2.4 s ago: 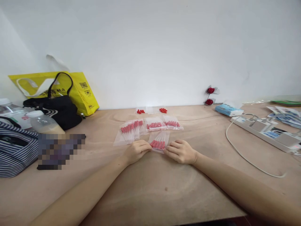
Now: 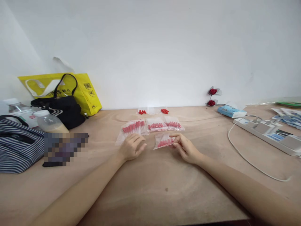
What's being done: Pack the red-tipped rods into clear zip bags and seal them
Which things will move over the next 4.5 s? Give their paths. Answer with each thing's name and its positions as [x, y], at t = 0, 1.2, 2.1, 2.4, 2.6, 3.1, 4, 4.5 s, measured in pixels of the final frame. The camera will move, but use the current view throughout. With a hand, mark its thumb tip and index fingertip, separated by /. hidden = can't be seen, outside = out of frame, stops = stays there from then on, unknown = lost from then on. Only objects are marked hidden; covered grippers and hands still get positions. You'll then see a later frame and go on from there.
clear zip bag bunch with red-tipped rods: [165, 141] [171, 124] stops
clear zip bag bunch with red-tipped rods: [127, 131] [132, 137] [158, 143] [156, 143] [156, 143] [159, 143] stops
left hand: [145, 143]/[145, 141] [120, 153]/[135, 141] [159, 153]/[161, 153] [150, 150]/[152, 151] [149, 151]/[150, 151] [149, 150]/[151, 152] [158, 149]/[160, 150] [157, 151]/[161, 152]
right hand: [176, 144]/[175, 147] [172, 126]/[172, 126] [167, 147]/[167, 148] [168, 154]/[166, 149] [167, 150]/[165, 150] [171, 149]/[171, 152] [164, 150]/[163, 151] [164, 151]/[162, 152]

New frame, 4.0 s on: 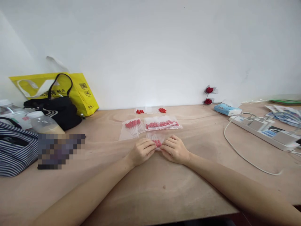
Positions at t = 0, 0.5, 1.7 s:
left hand: [156, 148]/[157, 149] [155, 150]/[158, 151] [140, 133]/[139, 137]
right hand: [162, 149]/[161, 150] [161, 150]/[160, 151] [172, 145]/[173, 147]

